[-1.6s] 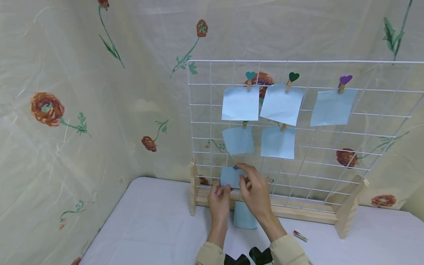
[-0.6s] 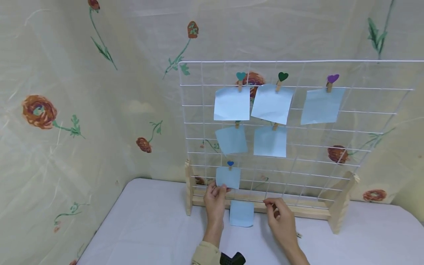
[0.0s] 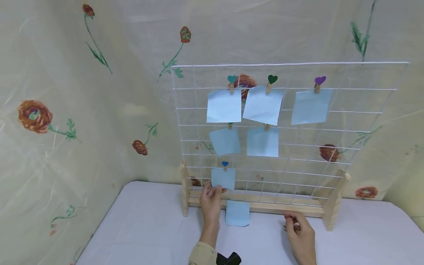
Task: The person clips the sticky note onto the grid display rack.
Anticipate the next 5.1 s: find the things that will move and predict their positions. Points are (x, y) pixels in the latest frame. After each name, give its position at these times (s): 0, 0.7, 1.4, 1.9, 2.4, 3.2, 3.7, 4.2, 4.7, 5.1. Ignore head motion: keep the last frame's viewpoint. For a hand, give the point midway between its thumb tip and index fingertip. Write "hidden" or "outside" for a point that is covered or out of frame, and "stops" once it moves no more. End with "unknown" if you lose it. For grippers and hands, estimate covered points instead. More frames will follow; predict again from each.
light blue sticky note: (238, 213) (238, 213) (238, 213) (238, 213) (239, 215) (245, 210) (246, 207) (243, 202) (245, 199) (248, 196)
left hand: (226, 180) (225, 184) (232, 199) (231, 205) (237, 206) (243, 204) (244, 202) (243, 200) (245, 198) (248, 196)
right hand: (289, 211) (296, 214) (295, 215) (297, 215) (295, 215) (296, 215) (292, 214) (289, 216) (285, 218) (285, 219)

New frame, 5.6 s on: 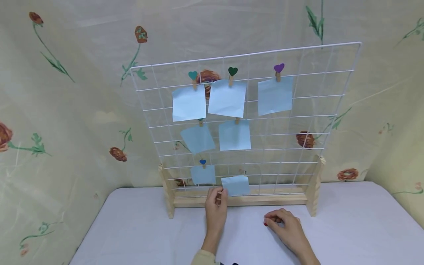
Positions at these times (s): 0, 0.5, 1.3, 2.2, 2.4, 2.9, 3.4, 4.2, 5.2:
light blue sticky note: (235, 185) (237, 183) (238, 174) stops
wooden clothespin with red heart: (268, 223) (267, 223) hidden (273, 211) (274, 211) (275, 210) (278, 209) (276, 205) (265, 196)
left hand: (234, 186) (235, 183) (237, 175) (235, 173) stops
right hand: (269, 212) (269, 214) (269, 215) (276, 204) (277, 203) (278, 202) (285, 200) (283, 199) (271, 189)

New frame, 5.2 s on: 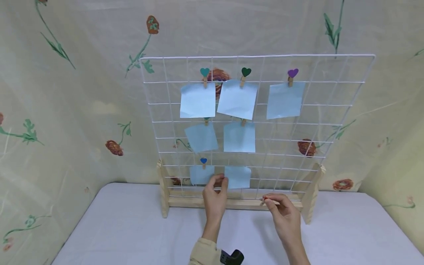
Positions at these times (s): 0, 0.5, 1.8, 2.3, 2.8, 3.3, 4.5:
wooden clothespin with red heart: (264, 200) (261, 192) (250, 177) (248, 172) (246, 169) (244, 166) (239, 166)
right hand: (270, 194) (266, 186) (256, 172) (253, 168) (251, 165) (250, 162) (244, 162)

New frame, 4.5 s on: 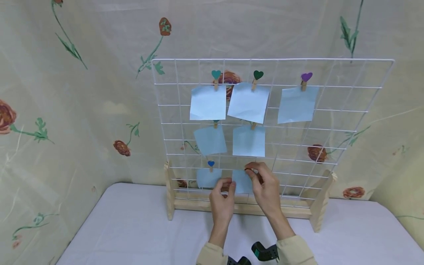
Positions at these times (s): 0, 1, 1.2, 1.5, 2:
right hand: (252, 166) (249, 166) (250, 166) (254, 168) (267, 189)

